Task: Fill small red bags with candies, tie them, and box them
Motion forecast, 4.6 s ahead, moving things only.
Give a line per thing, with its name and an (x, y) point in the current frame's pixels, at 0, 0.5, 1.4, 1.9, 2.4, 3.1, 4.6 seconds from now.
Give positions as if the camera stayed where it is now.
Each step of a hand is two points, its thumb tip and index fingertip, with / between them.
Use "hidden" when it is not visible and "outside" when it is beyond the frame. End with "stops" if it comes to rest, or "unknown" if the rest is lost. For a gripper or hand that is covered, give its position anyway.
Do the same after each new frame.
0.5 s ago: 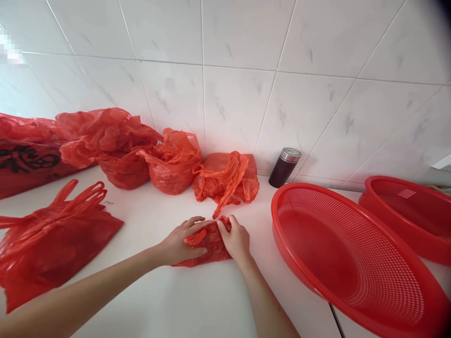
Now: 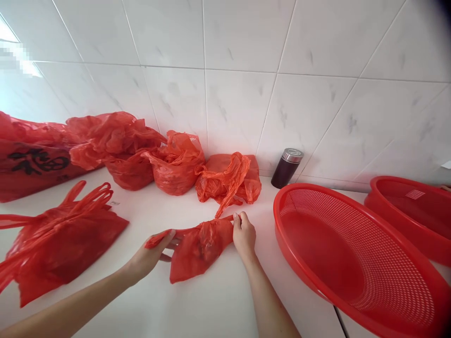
small red bag of candies: (199, 248) (198, 254) outside hidden outside outside hidden
left hand: (178, 230)/(188, 235) (185, 220)/(191, 211) (143, 244)/(146, 253) outside outside outside unknown
right hand: (237, 214)/(236, 223) (235, 218)/(234, 224) (230, 220)/(236, 210) outside/(56, 328) outside outside outside

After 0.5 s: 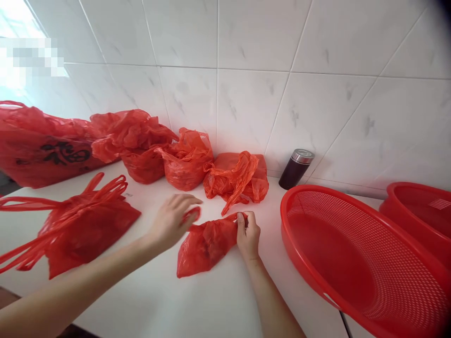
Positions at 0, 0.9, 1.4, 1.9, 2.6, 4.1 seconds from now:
small red bag of candies: (206, 245) (84, 315) hidden outside outside hidden
left hand: (193, 214)/(199, 205) (156, 230)/(158, 240) outside outside outside unknown
right hand: (241, 216)/(240, 221) (237, 217)/(242, 208) (85, 320)/(78, 300) outside/(40, 326) outside/(46, 322) outside

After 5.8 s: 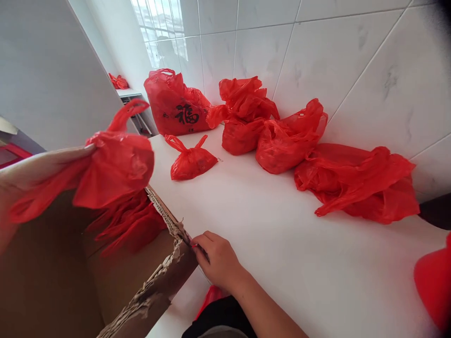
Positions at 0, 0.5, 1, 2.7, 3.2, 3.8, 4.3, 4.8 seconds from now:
tied small red bag: (193, 162) (193, 162) (193, 162) (147, 240) (147, 250) hidden hidden hidden
small red plastic bag: hidden hidden hidden hidden hidden (442, 187) outside (434, 260)
red supply bag of spare bags: (357, 182) (357, 182) (357, 182) (357, 182) (357, 182) (357, 182) (357, 182) (362, 167)
right hand: (198, 250)/(190, 247) (197, 249)/(190, 248) (197, 248)/(190, 248) (198, 248)/(189, 249) (216, 245)/(209, 234) (373, 201)/(373, 197) (378, 214)/(373, 215) (360, 190)/(370, 181)

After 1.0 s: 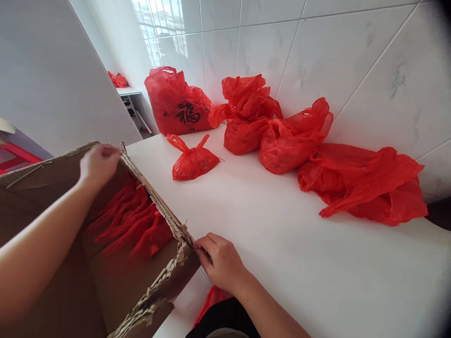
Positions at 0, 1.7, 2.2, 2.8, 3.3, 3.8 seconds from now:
tied small red bag: (195, 162) (149, 244) (150, 254) hidden hidden hidden
red supply bag of spare bags: (362, 183) (362, 183) (362, 183) (362, 183) (362, 183) (367, 168)
right hand: (200, 252)/(193, 251) (201, 251)/(192, 252) (220, 248)/(212, 237) (380, 202)/(380, 199) (385, 217)/(380, 217) (365, 191)/(375, 182)

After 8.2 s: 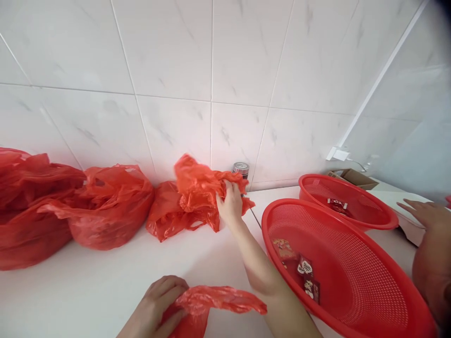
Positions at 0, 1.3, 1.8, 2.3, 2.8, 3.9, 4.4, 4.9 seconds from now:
small red plastic bag: (201, 308) (236, 311) (180, 327) outside (190, 328) (214, 336) (206, 327) (217, 322)
bunch of empty red bags: (208, 188) (217, 195) stops
red and gold candy packet: (284, 250) (284, 250) (284, 250) (284, 250) (284, 250) (208, 297) (225, 307) (225, 307)
left hand: (185, 304)/(193, 302) (161, 300)/(148, 273) (130, 309)/(131, 296) (160, 307)/(161, 293) (143, 325)/(155, 284) outside/(180, 282) (150, 320)/(151, 267) (163, 309)/(162, 262)
right hand: (220, 197)/(222, 184) (233, 251)/(234, 250) (262, 297)/(245, 298) (215, 336)/(197, 333) (253, 320)/(234, 289) (208, 322)/(199, 295) (254, 273)/(236, 258) (277, 235)/(275, 228)

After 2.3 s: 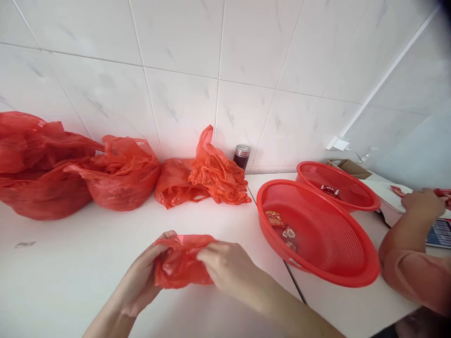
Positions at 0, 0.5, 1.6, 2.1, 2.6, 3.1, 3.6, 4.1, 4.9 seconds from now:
small red plastic bag: (185, 262) (198, 252) (214, 262) (208, 257) (217, 252) (214, 260) (211, 258) (196, 248) (200, 248)
red plastic colander: (316, 231) (316, 231) (316, 231) (316, 231) (316, 231) (316, 231) (316, 231) (316, 231) (307, 223)
red and gold candy packet: (274, 219) (274, 219) (208, 248) (221, 254) stops
handful of wrapped candies: (290, 238) (290, 238) (290, 238) (290, 238) (290, 238) (286, 227) (203, 253) (202, 250) (208, 248)
left hand: (172, 245)/(173, 237) (160, 255)/(166, 233) (186, 265)/(187, 232) (165, 252)/(163, 221) (176, 245)/(171, 218) (166, 246)/(167, 223) (179, 242)/(172, 216) (167, 240)/(159, 218) (167, 235)/(164, 224)
right hand: (214, 266)/(200, 264) (244, 257)/(230, 239) (208, 263)/(201, 246) (247, 225)/(233, 216) (270, 209)/(269, 204) (283, 235)/(282, 231) (201, 261)/(201, 250) (213, 246)/(205, 240) (270, 267)/(255, 249)

